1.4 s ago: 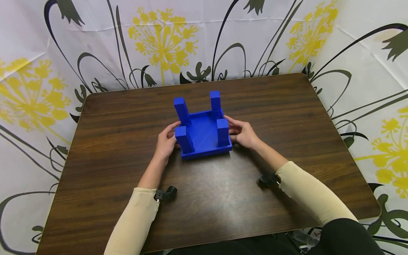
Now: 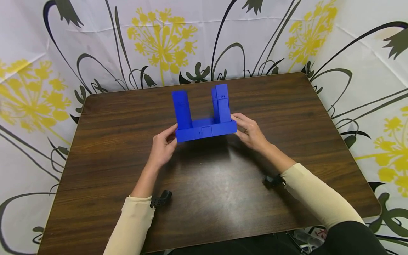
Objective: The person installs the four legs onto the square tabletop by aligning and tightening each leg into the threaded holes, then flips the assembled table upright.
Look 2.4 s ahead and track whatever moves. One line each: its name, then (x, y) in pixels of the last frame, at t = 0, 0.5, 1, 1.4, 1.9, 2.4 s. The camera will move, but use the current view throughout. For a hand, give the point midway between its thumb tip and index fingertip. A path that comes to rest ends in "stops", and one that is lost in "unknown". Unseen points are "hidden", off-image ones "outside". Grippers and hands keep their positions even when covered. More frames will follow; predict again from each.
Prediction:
left hand: (174, 130) (176, 130) (172, 124) (172, 123) (168, 119) unknown
right hand: (219, 125) (220, 125) (221, 114) (219, 110) (217, 108) unknown

